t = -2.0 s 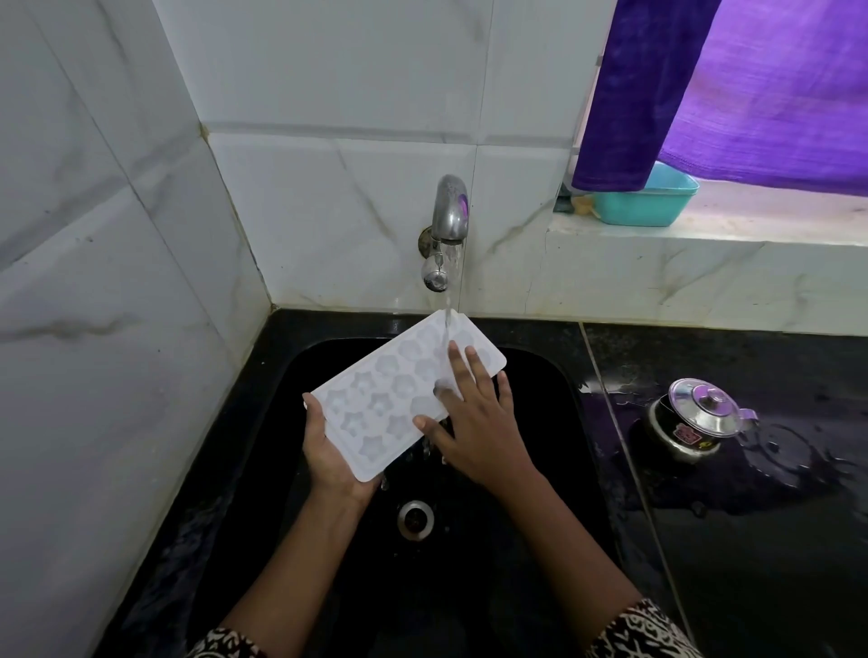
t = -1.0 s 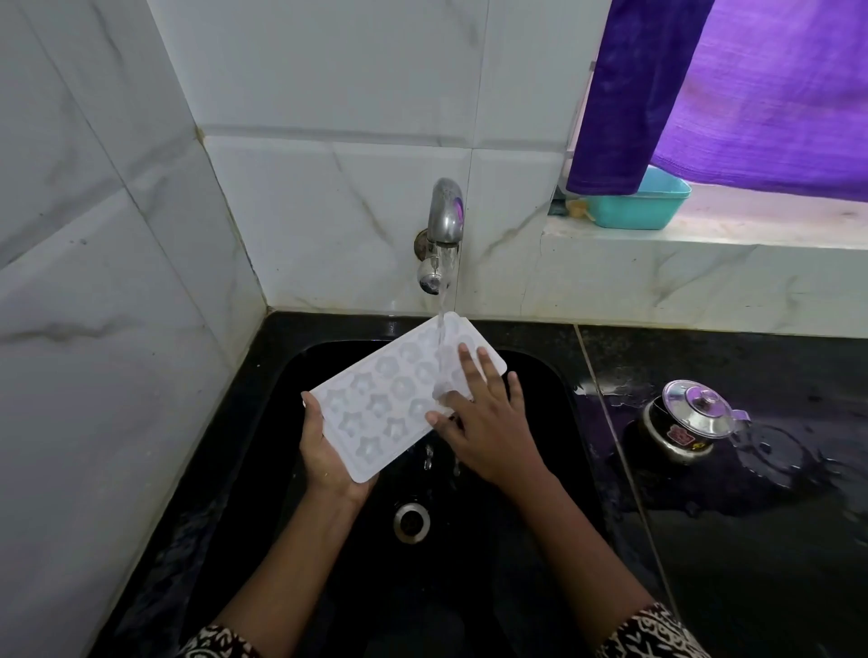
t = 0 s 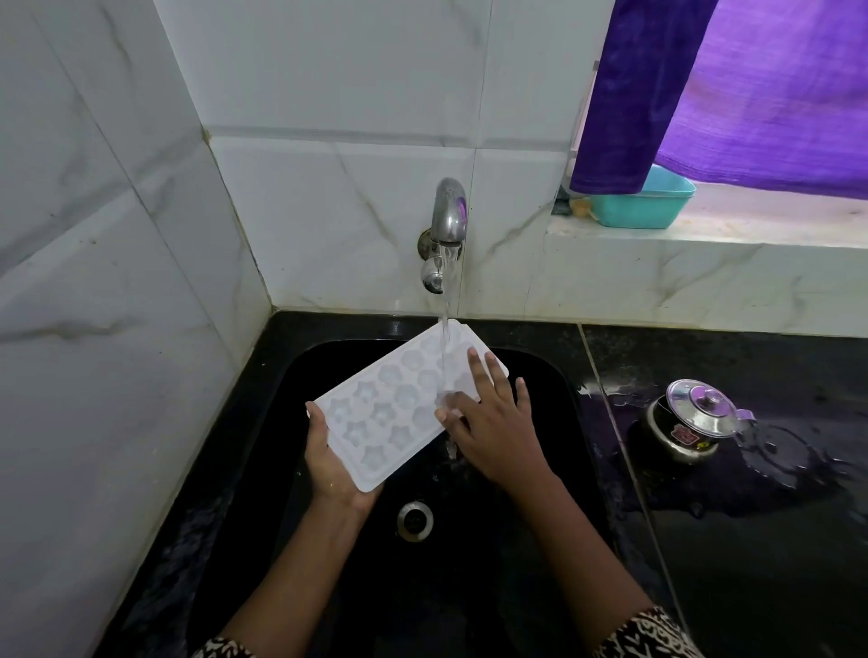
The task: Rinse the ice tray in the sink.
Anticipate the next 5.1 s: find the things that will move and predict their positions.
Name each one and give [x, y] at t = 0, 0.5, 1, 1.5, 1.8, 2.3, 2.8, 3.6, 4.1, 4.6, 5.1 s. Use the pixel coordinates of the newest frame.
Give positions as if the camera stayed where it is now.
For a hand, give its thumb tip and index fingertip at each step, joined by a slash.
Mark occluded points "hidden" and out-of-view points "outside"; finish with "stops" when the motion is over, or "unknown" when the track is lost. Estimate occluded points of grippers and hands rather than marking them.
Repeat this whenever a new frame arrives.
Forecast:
white plastic ice tray: [410, 403] [442, 409] [463, 403] [461, 402] [462, 403] [463, 403] [459, 403] [458, 407] [456, 404] [448, 390] [444, 393]
left hand: [314, 398]/[373, 382] [346, 400]/[405, 387] [372, 387]/[438, 376] [367, 387]/[433, 377] [368, 386]/[435, 377] [370, 385]/[436, 378] [366, 386]/[431, 377] [364, 388]/[426, 382] [362, 386]/[423, 379] [355, 376]/[415, 367] [351, 380]/[416, 367]
right hand: [442, 407]/[447, 402] [464, 407]/[467, 388] [426, 394]/[438, 381] [418, 390]/[431, 377] [419, 391]/[430, 374] [431, 380]/[443, 376] [420, 395]/[433, 378] [415, 389]/[428, 379] [438, 391]/[443, 374] [433, 392]/[436, 382] [430, 397]/[434, 393]

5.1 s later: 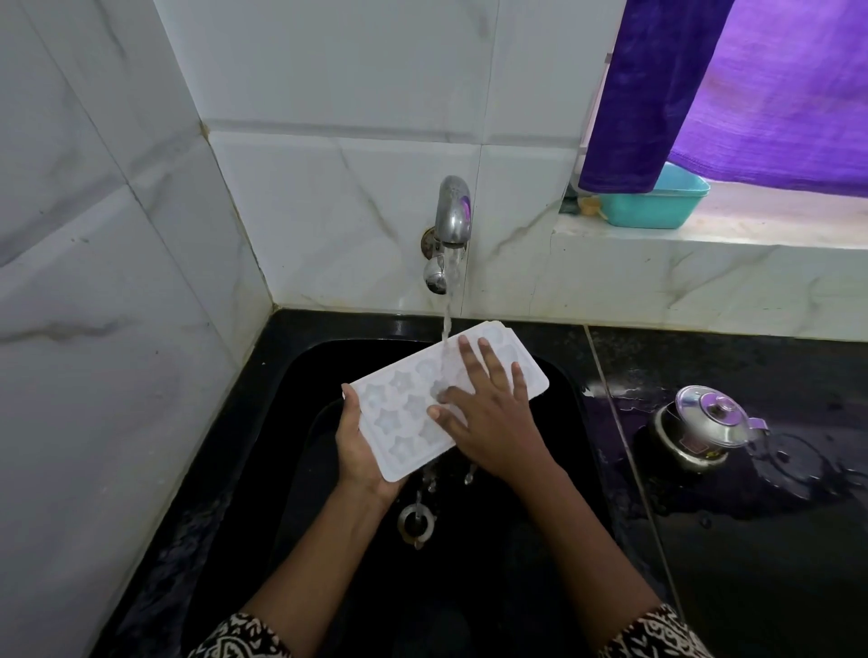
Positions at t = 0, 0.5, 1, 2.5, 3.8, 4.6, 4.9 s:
white plastic ice tray: [446, 397] [445, 394] [445, 395] [439, 390] [433, 382] stops
left hand: [351, 383]/[418, 370] [349, 380]/[413, 371] [350, 382]/[418, 368] [342, 383]/[402, 368] [340, 376]/[405, 363] [335, 376]/[397, 363] [334, 378]/[397, 363]
right hand: [431, 402]/[436, 396] [418, 405]/[429, 386] [431, 394]/[439, 396] [460, 410]/[463, 388] [418, 413]/[434, 400] [433, 405]/[442, 401] [435, 404]/[442, 405]

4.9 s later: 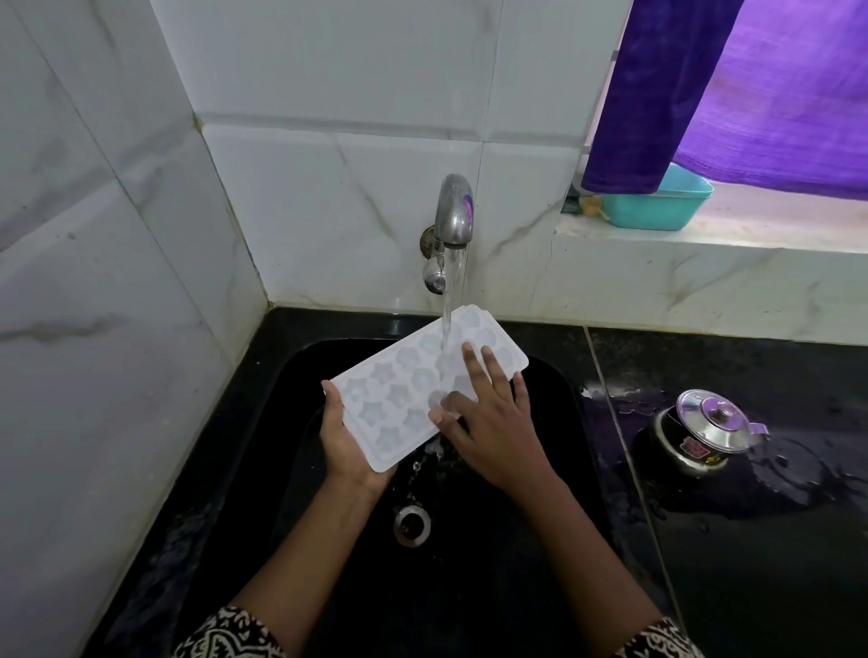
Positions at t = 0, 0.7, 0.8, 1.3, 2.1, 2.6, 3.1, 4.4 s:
white plastic ice tray: [427, 385] [439, 392] [454, 395] [480, 397] [484, 395] [485, 399] [485, 406] [470, 394]
left hand: [331, 380]/[395, 365] [342, 386]/[403, 373] [356, 386]/[417, 374] [388, 375]/[455, 368] [390, 376]/[457, 365] [393, 380]/[454, 373] [392, 383]/[460, 375] [377, 380]/[445, 368]
right hand: [434, 408]/[441, 408] [459, 402]/[459, 401] [462, 395]/[463, 384] [420, 397]/[430, 381] [415, 402]/[433, 382] [415, 391]/[434, 391] [429, 392]/[440, 394] [426, 413]/[431, 400]

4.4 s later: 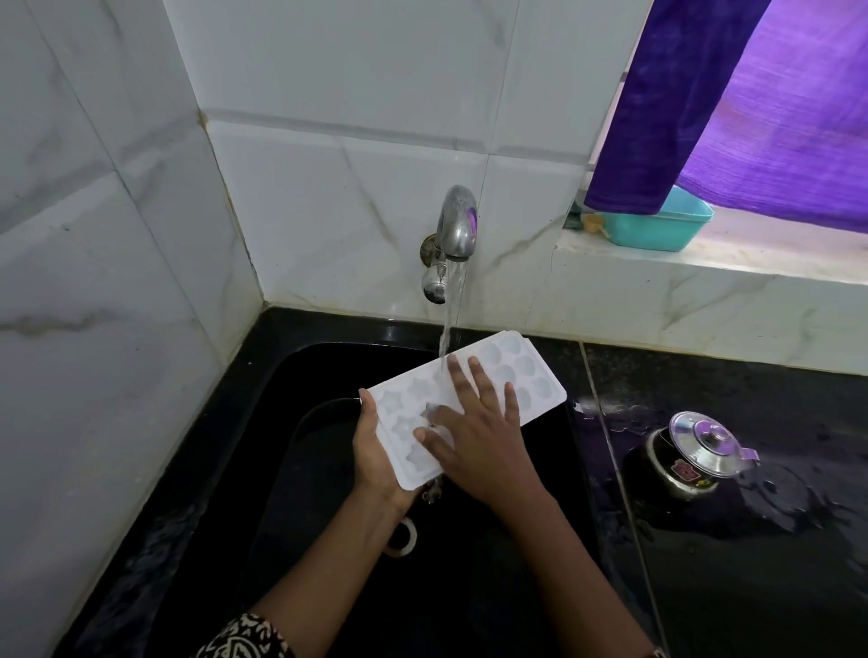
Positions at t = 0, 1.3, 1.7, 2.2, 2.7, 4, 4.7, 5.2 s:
white plastic ice tray: [464, 407] [466, 393] [464, 391] [465, 386] [455, 377] [447, 385] [449, 384] [455, 383]
left hand: [370, 388]/[440, 379] [373, 381]/[443, 371] [369, 375]/[442, 368] [369, 373]/[436, 366] [359, 371]/[423, 361] [356, 377]/[421, 368] stops
right hand: [419, 425]/[425, 411] [414, 418]/[427, 405] [426, 409]/[431, 399] [410, 423]/[427, 400] [447, 436]/[449, 406] [422, 423]/[433, 427] [417, 438]/[430, 420] [426, 425]/[438, 422]

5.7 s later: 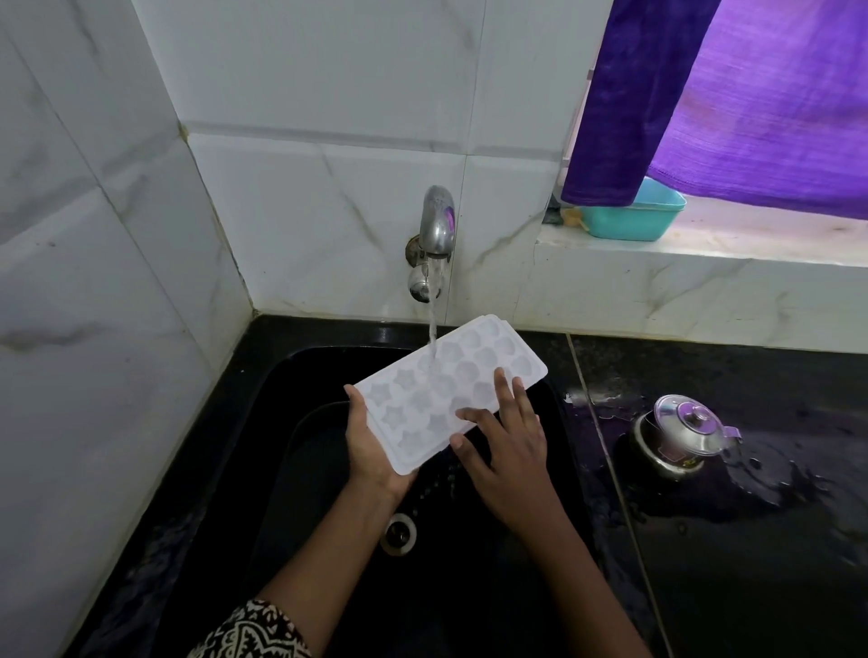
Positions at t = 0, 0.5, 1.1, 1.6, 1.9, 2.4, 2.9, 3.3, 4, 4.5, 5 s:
white plastic ice tray: [449, 392] [483, 389] [496, 397] [490, 396] [493, 390] [489, 395] [495, 397] [491, 391] [490, 377] [485, 373] [479, 377]
left hand: [354, 384]/[415, 373] [369, 376]/[450, 362] [400, 370]/[461, 366] [390, 369]/[454, 363] [391, 366]/[456, 359] [391, 370]/[446, 359] [394, 374]/[455, 368] [392, 368]/[450, 360] [385, 360]/[457, 357] [387, 355]/[453, 345] [379, 358]/[449, 349]
right hand: [456, 433]/[455, 412] [408, 394]/[413, 381] [406, 386]/[424, 394] [405, 386]/[414, 389] [406, 382]/[416, 388] [393, 392]/[409, 391] [398, 387]/[416, 405] [394, 398]/[412, 396] [442, 410]/[436, 390] [412, 399]/[426, 402] [416, 402]/[425, 402]

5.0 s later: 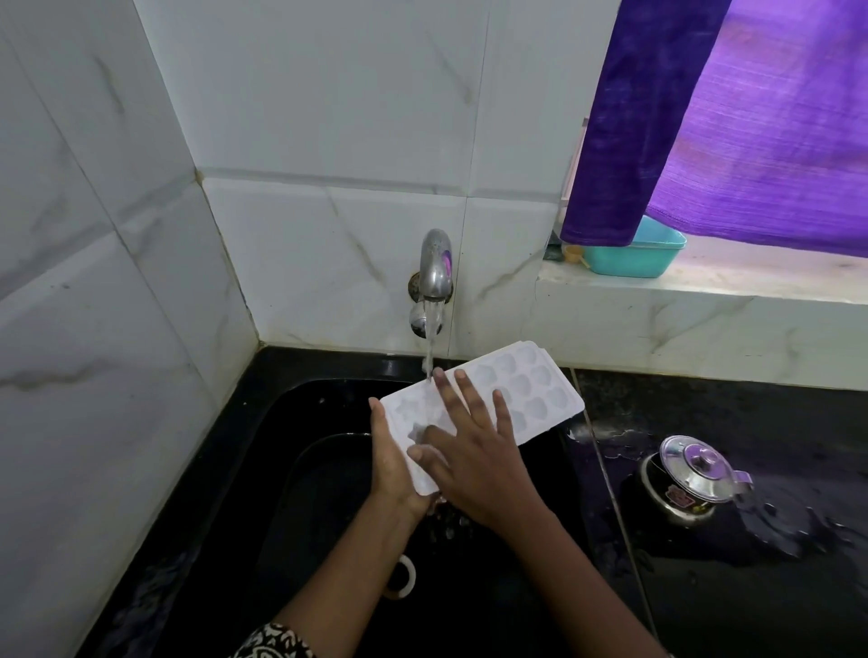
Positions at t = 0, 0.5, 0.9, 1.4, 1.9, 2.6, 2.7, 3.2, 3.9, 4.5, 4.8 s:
white plastic ice tray: [479, 415] [474, 412] [479, 421] [471, 417] [453, 405] [456, 402] [459, 405] [461, 415] [449, 423] [422, 487] [431, 490]
left hand: [379, 395]/[449, 386] [375, 392]/[444, 383] [380, 401]/[448, 394] [378, 396]/[444, 390] [355, 398]/[419, 388] [361, 390]/[429, 386] [363, 393]/[433, 388] [366, 399]/[432, 397] [357, 414]/[418, 410] [334, 453]/[395, 453] [354, 457]/[409, 452]
right hand: [413, 442]/[424, 441] [403, 453]/[416, 436] [411, 444]/[418, 439] [397, 459]/[405, 436] [453, 465]/[448, 443] [402, 474]/[415, 455] [414, 465]/[425, 458] [401, 477]/[418, 475] [379, 514]/[401, 469] [452, 457]/[462, 422] [370, 491]/[394, 455]

